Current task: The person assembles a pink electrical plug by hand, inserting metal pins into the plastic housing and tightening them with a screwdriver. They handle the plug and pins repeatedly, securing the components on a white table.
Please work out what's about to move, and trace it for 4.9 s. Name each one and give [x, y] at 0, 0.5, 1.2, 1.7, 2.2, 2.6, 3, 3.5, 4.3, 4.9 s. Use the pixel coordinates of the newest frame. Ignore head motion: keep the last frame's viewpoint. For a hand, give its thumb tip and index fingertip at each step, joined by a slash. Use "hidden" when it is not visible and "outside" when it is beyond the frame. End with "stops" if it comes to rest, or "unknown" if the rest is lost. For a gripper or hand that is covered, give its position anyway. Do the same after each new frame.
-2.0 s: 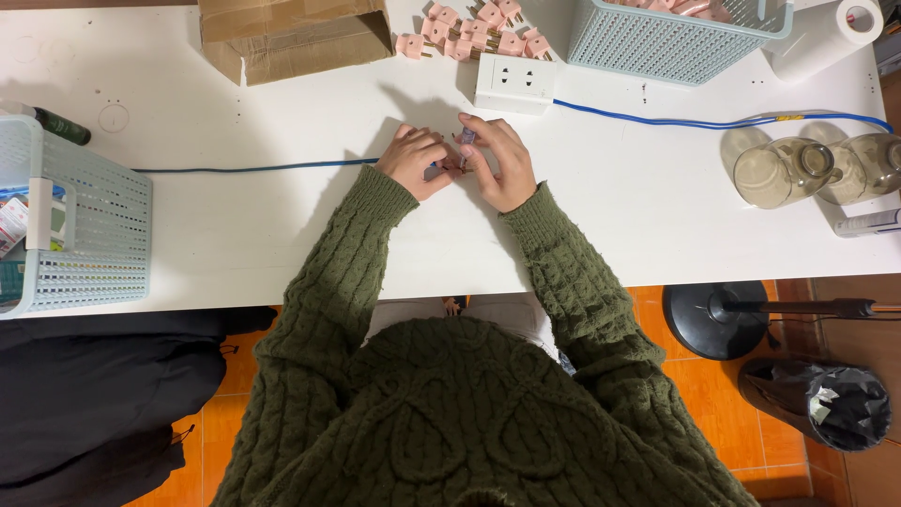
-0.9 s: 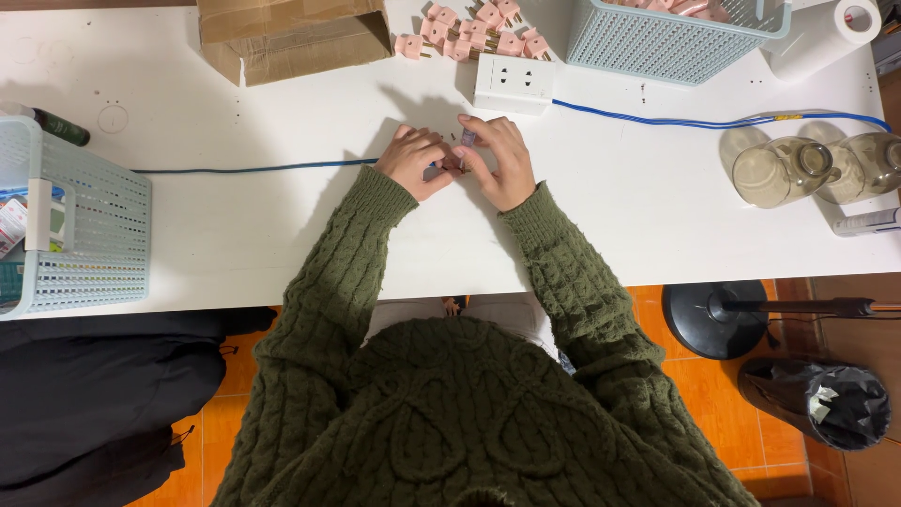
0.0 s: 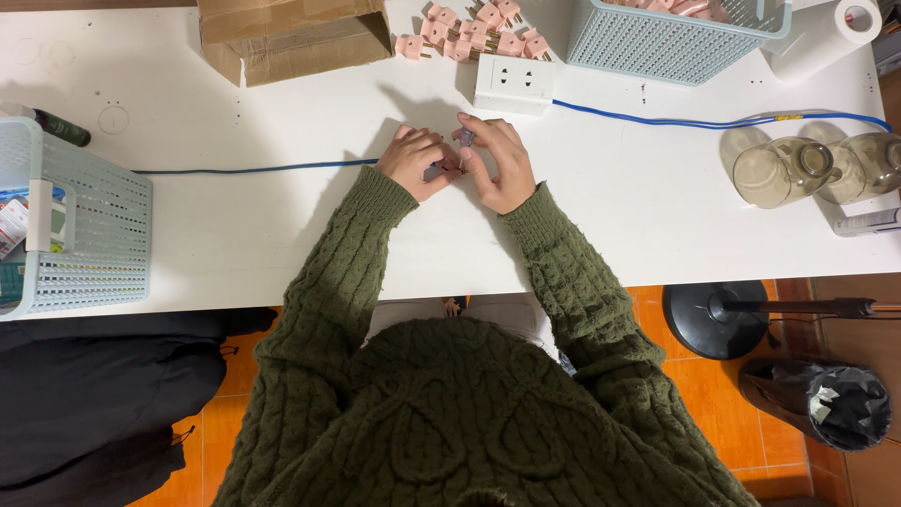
clear-handled screwdriver: [465, 142] [467, 141] [466, 140] [469, 140] [468, 143] [469, 141] [470, 140] [498, 121] [488, 125] [479, 132]
small pink plastic clamp piece: hidden hidden hidden hidden hidden hidden hidden [423, 135] [454, 156] [459, 162]
left hand: [458, 173]/[448, 165] [458, 172]/[443, 167] [459, 173]/[449, 164] [456, 174]/[442, 170] [456, 172]/[445, 166] [457, 173]/[445, 166] [455, 175]/[445, 173] [428, 148]/[423, 117] [459, 177]/[453, 162] [461, 176]/[442, 166]
right hand: [462, 148]/[459, 115] [463, 145]/[463, 113] [465, 147]/[463, 116] [462, 146]/[469, 113] [461, 148]/[463, 118] [460, 147]/[464, 115] [464, 147]/[468, 118] [496, 122]/[513, 93] [483, 128]/[496, 100] [475, 134]/[484, 105]

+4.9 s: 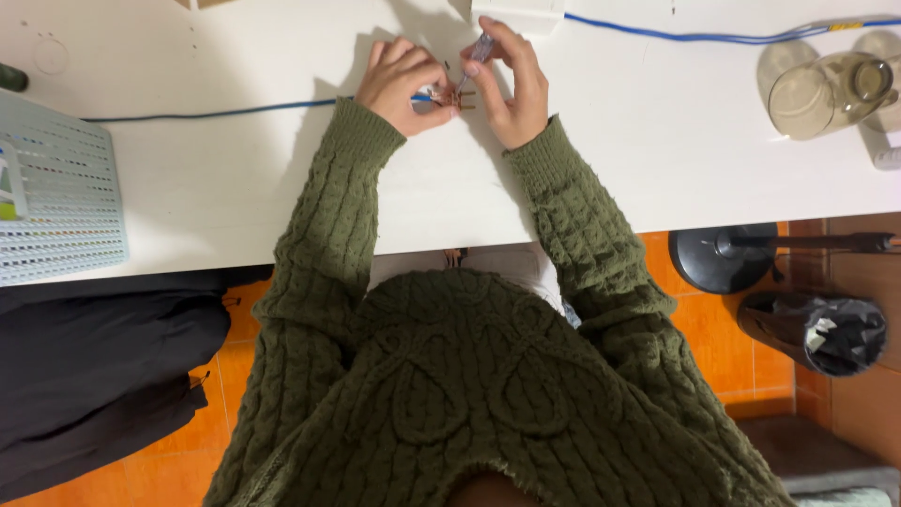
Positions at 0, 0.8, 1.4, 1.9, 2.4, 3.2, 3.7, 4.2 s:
clear-handled screwdriver: [477, 58] [474, 59] [466, 63] [465, 66] [467, 70] [490, 52] [492, 34] [497, 32]
pink plug body with metal pins on blue cable: [448, 99] [447, 97] [445, 99] [446, 100] [445, 98] [444, 105] [415, 76] [415, 76]
left hand: [457, 113]/[436, 100] [454, 109]/[440, 97] [457, 110]/[445, 97] [456, 109]/[444, 98] [448, 111]/[437, 101] [455, 104]/[441, 68] unknown
right hand: [472, 61]/[482, 22] [468, 64]/[476, 29] [465, 71]/[459, 34] [466, 73]/[458, 32] [453, 76]/[456, 46] [484, 61]/[493, 24] [496, 41]/[497, 4] [497, 38]/[504, 2]

